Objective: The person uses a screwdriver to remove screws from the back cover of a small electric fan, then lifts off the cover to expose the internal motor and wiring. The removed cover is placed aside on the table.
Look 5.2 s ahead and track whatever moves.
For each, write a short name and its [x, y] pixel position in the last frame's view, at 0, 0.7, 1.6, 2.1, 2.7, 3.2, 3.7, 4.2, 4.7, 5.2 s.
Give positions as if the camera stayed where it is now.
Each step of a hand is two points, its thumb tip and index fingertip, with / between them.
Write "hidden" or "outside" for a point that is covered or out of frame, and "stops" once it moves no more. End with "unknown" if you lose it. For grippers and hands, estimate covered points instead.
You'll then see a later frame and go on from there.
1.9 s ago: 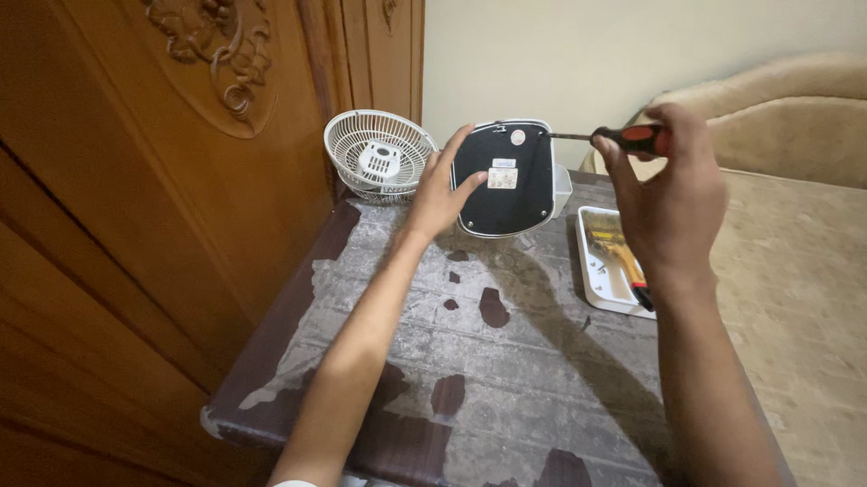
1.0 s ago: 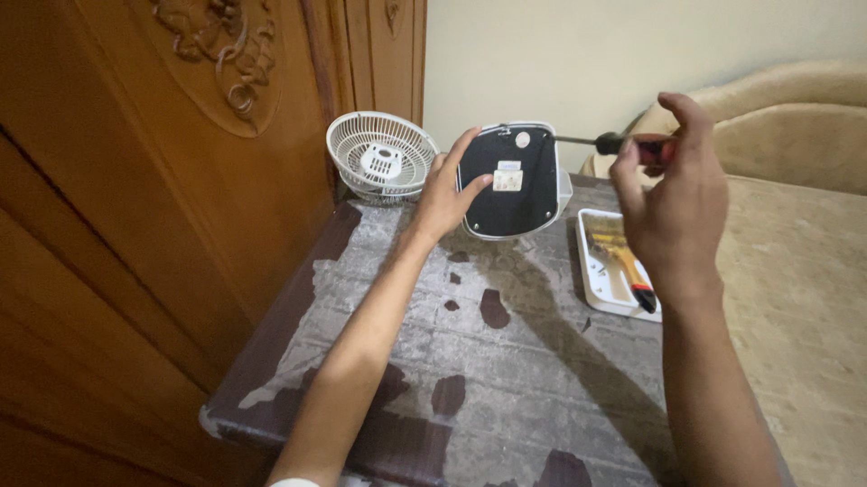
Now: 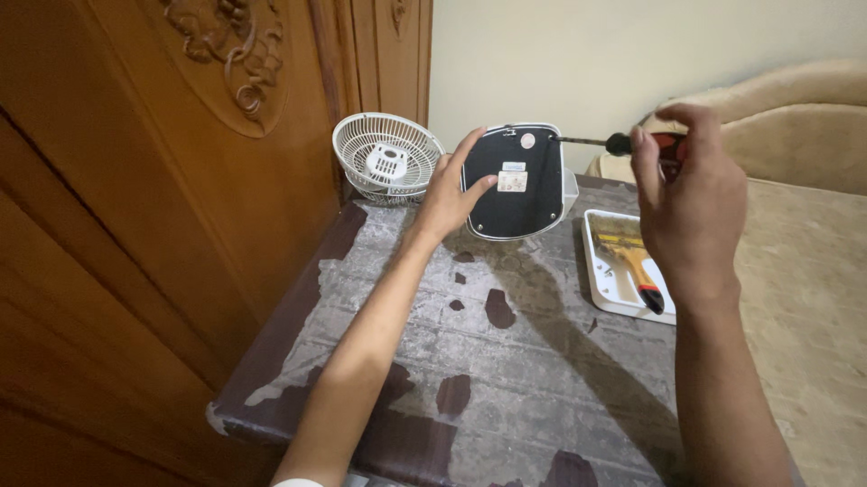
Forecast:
right hand: [636, 135]/[663, 121] [629, 145]/[664, 116] [621, 143]/[650, 130] [628, 143]/[658, 124] [635, 131]/[674, 128] [629, 150]/[665, 129] [630, 137]/[676, 118] [627, 133]/[654, 106] [631, 141]/[675, 94] [637, 145]/[679, 119]

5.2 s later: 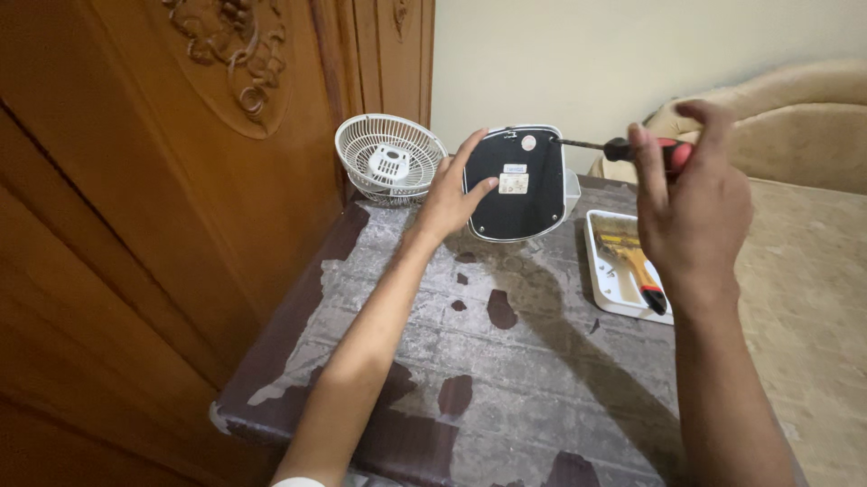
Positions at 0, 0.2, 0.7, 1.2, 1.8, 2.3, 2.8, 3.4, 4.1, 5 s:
right hand: [640, 146]/[682, 120] [641, 142]/[685, 106] [625, 142]/[657, 118] [630, 158]/[647, 115] [642, 148]/[675, 135] [634, 146]/[662, 135] [641, 134]/[684, 117] [645, 138]/[677, 124] [650, 134]/[701, 96] [633, 149]/[679, 94]

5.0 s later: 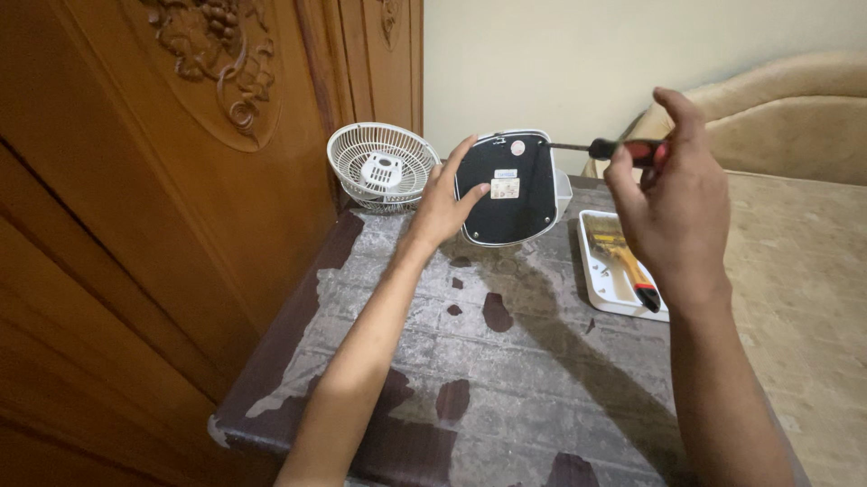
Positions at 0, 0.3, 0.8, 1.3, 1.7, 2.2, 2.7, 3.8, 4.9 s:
right hand: [618, 151]/[661, 96] [623, 137]/[679, 106] [620, 141]/[654, 104] [611, 140]/[647, 112] [611, 143]/[650, 106] [619, 150]/[657, 106] [616, 148]/[647, 117] [622, 143]/[661, 113] [615, 150]/[667, 106]

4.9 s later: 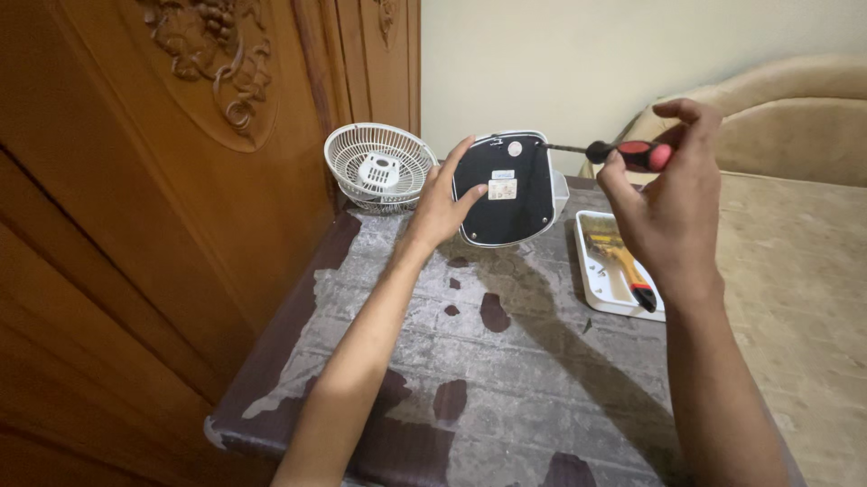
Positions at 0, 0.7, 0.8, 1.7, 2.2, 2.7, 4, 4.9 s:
right hand: [612, 151]/[664, 107] [617, 159]/[649, 143] [614, 157]/[647, 139] [607, 146]/[648, 107] [618, 147]/[658, 110] [614, 147]/[658, 102] [620, 142]/[669, 124] [620, 149]/[654, 129]

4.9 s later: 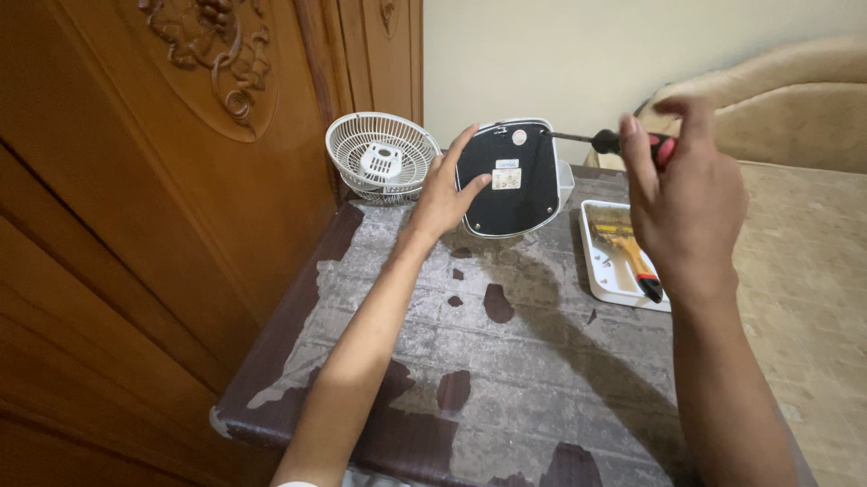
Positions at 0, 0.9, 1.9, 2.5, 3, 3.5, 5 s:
red and black screwdriver: [610, 142] [611, 140] [605, 143] [608, 145] [604, 149] [608, 144] [623, 164]
right hand: [628, 134]/[664, 114] [622, 141]/[656, 108] [613, 148]/[665, 95] [622, 141]/[655, 124] [613, 155]/[647, 134] [619, 136]/[660, 110] [633, 165]/[643, 144]

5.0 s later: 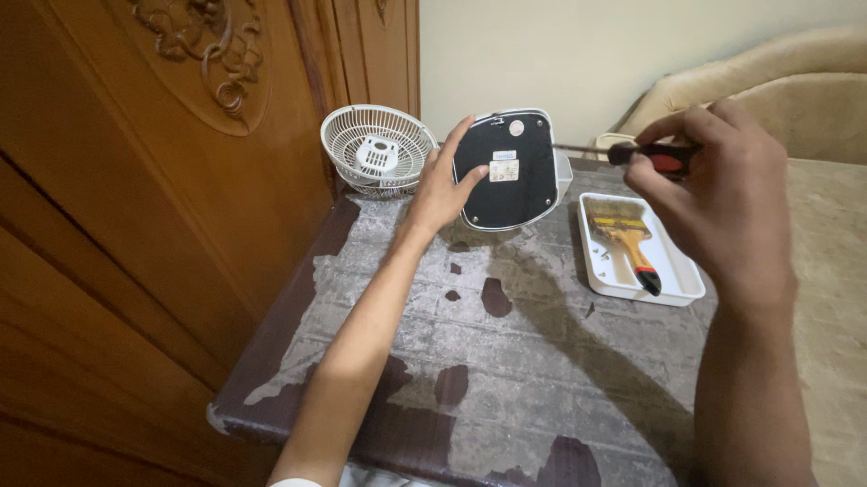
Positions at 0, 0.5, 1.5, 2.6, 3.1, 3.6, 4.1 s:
small white fan with black base cover: [507, 170] [508, 166] [510, 166] [507, 151] [506, 152] [505, 147] [499, 143]
red and black screwdriver: [623, 154] [619, 188] [614, 190] [560, 208] [559, 206] [554, 202] [545, 206]
left hand: [485, 171]/[470, 116] [486, 168]/[468, 115] [487, 170]/[469, 116] [486, 158]/[455, 111] [485, 158]/[453, 113] [482, 157]/[449, 113] [477, 152]/[440, 110]
right hand: [633, 156]/[644, 134] [628, 191]/[631, 177] [625, 192]/[627, 173] [574, 217]/[562, 189] [571, 213]/[562, 186] [533, 211]/[568, 178] [529, 215]/[549, 190]

